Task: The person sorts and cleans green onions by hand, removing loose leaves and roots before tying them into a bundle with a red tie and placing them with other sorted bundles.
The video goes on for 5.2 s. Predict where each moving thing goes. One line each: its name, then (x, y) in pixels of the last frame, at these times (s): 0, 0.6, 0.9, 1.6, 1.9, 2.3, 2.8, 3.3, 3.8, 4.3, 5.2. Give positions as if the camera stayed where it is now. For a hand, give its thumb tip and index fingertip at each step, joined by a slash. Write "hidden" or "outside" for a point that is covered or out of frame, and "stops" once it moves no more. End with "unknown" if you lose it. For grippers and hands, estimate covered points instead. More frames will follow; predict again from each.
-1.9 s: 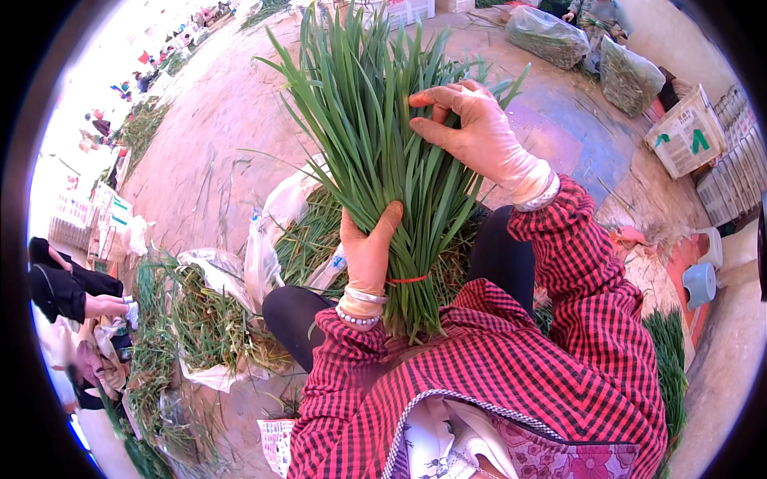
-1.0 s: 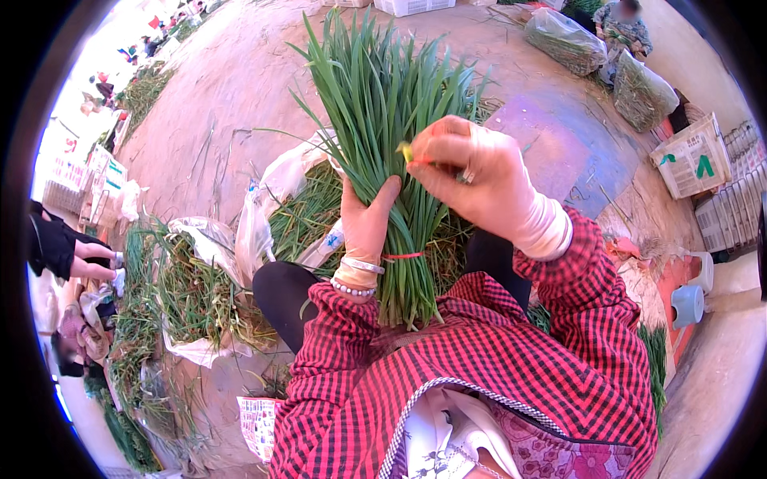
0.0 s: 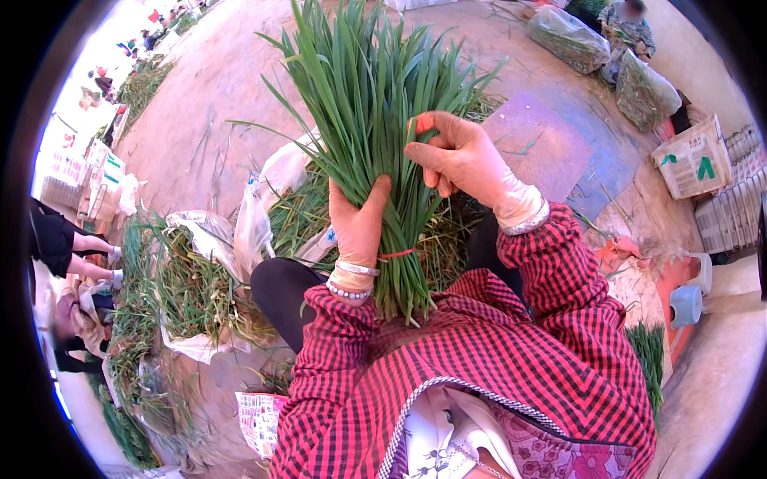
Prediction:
green onion bundle tied with a red band: (378, 150) (382, 155) (379, 158) (368, 171) (380, 159) (388, 158) (398, 173) (402, 155) (379, 146) (392, 161) (386, 156)
left hand: (384, 180)/(361, 160) (386, 182)/(365, 165) (380, 181)/(362, 167) (356, 169)/(338, 158) (378, 157)/(355, 140) (396, 168)/(370, 147) (396, 184)/(378, 166) (343, 143)/(350, 142) (369, 150)/(362, 143) (360, 165)/(365, 159) (354, 180)/(354, 169)
right hand: (408, 150)/(409, 141) (412, 156)/(415, 145) (402, 183)/(407, 177) (487, 130)/(482, 136) (417, 219)/(435, 216) (424, 164)/(426, 172) (477, 100)/(457, 121) (409, 208)/(410, 188) (378, 157)/(393, 122) (455, 128)/(452, 122) (485, 77)/(484, 65)

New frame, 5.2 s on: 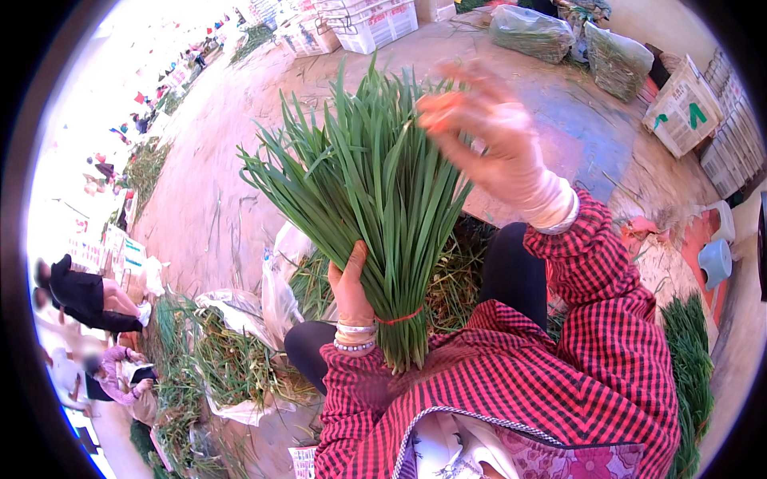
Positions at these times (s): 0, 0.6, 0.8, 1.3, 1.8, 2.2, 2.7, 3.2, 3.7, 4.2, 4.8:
green onion bundle tied with a red band: (381, 216) (394, 207) (394, 207) (381, 213) (388, 219) (346, 231) (346, 254) (304, 266) (302, 272) (301, 276) (295, 276)
left hand: (357, 245)/(355, 233) (366, 243)/(365, 230) (369, 241)/(368, 229) (357, 243)/(355, 230) (363, 237)/(362, 223) (304, 225)/(318, 208) (303, 255)/(313, 237) (281, 276)/(286, 250) (281, 275)/(285, 251) (285, 278)/(280, 258) (265, 287)/(274, 257)
right hand: (439, 130)/(434, 120) (425, 127)/(414, 108) (422, 133)/(417, 123) (472, 60)/(466, 38) (454, 87)/(462, 82) (424, 252)/(407, 231) (428, 304)/(416, 270) (422, 291)/(412, 286) (408, 299)/(407, 283) (395, 303)/(399, 295) (402, 306)/(407, 299)

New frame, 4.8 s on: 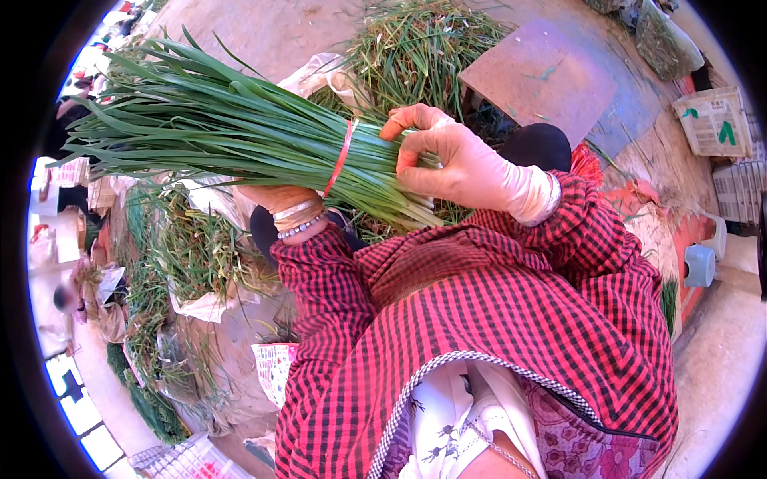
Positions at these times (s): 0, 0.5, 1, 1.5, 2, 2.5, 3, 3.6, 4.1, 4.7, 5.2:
green onion bundle tied with a red band: (270, 138) (265, 134) (233, 179) (266, 137) (250, 142) (408, 32) (534, 142) (662, 346) (638, 358) stops
left hand: (230, 153)/(247, 115) (229, 155)/(239, 125) (198, 199)/(200, 174) (233, 156)/(244, 112) (211, 149)/(223, 113) (354, 91)/(381, 74) (477, 95)/(493, 87) (470, 93)/(499, 92) (380, 94)/(408, 87) (306, 110)/(315, 107) (276, 113)/(287, 108)
right hand: (406, 181)/(414, 173) (418, 169)/(410, 153) (534, 148)/(533, 138) (372, 182)/(354, 96) (436, 232)/(428, 236) (692, 190)/(664, 109) (650, 253)/(652, 208) (670, 410)/(665, 407) (617, 261)/(618, 255) (640, 371)/(637, 371) (630, 363)/(627, 360)

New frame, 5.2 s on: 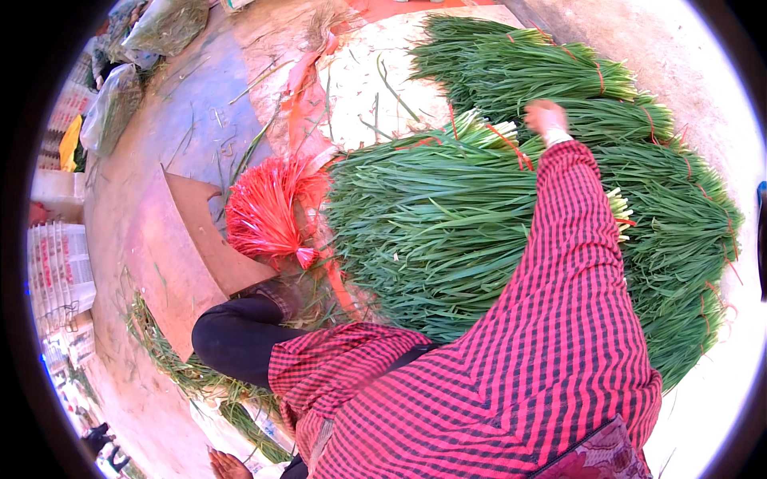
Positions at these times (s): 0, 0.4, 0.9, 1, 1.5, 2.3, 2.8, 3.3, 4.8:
white plastic bag with blue print: (246, 431) (246, 431) (246, 431) (246, 431) (246, 431) (246, 431) (244, 441) (262, 448) (262, 463)
left hand: (210, 463)/(208, 451) (201, 444)/(200, 430) (181, 375)/(185, 366) (174, 350)/(179, 342) (254, 254)/(256, 253) (178, 326)/(173, 319) (294, 439)/(303, 438) outside (286, 465)/(287, 461)
right hand: (527, 110)/(522, 113) (292, 215)/(293, 207) (271, 205)/(277, 201) (272, 200)/(275, 200) (269, 238)/(271, 236) (219, 210)/(215, 204) (236, 424)/(236, 425) (255, 443)/(252, 439) (287, 452)/(279, 451)

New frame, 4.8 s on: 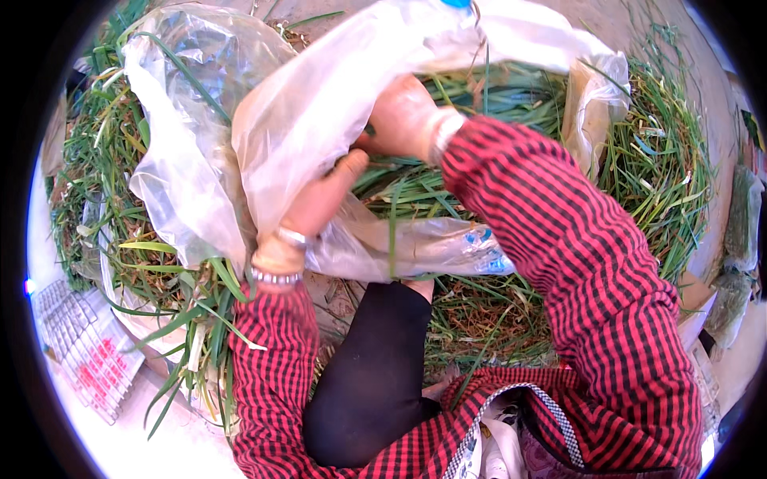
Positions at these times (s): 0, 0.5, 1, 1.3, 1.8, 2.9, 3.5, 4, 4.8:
untrimmed bunch of green onions: (443, 132) (433, 145) (430, 158) (455, 171) (474, 177) (488, 155) (727, 243) (726, 384) (618, 353)
white plastic bag with blue print: (413, 138) (422, 143) (434, 152) (465, 153) stops
left hand: (341, 157)/(342, 147) (283, 143)/(274, 125) (345, 135)/(339, 111) (324, 160)/(327, 145) (372, 181)/(364, 162) (505, 212)/(518, 159) (425, 185)/(397, 134) unknown
right hand: (359, 146)/(361, 106) (434, 164)/(450, 121) (480, 204)/(483, 147) (414, 225)/(382, 174) (427, 219)/(393, 188) (491, 235)/(514, 151) unknown

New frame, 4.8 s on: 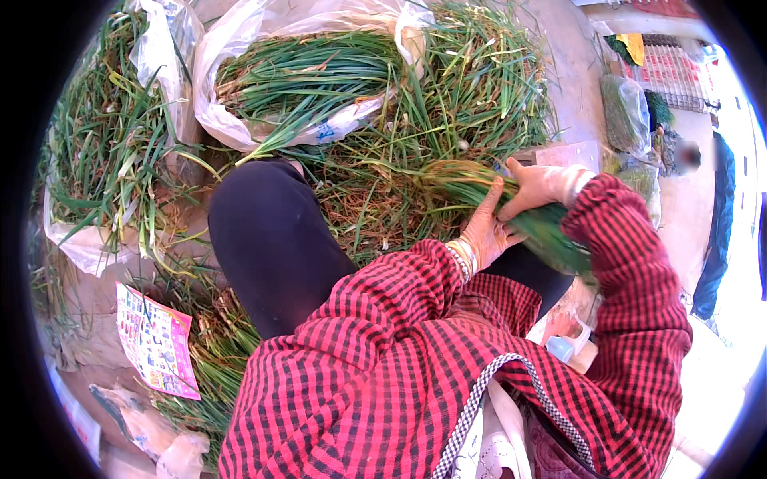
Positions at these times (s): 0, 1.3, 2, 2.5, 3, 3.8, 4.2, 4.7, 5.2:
untrimmed bunch of green onions: (515, 213) (479, 203) (425, 278) (397, 271) (402, 303) (417, 312) (427, 271) (359, 279) (394, 283)
left hand: (499, 182)/(522, 193) (486, 243)/(495, 216) (390, 387)/(386, 348) (389, 373)/(384, 334) (383, 385)/(383, 346) (403, 398)/(391, 340) (385, 389)/(375, 342) (339, 380)/(328, 340) (356, 376)/(359, 339)
right hand: (507, 222)/(519, 167) (513, 239)/(470, 228) (539, 142)/(517, 145) (495, 233)/(498, 168) (557, 182)/(552, 167) (485, 233)/(484, 208) (579, 133)/(566, 123) (449, 265)/(470, 213) (539, 163)/(507, 144)

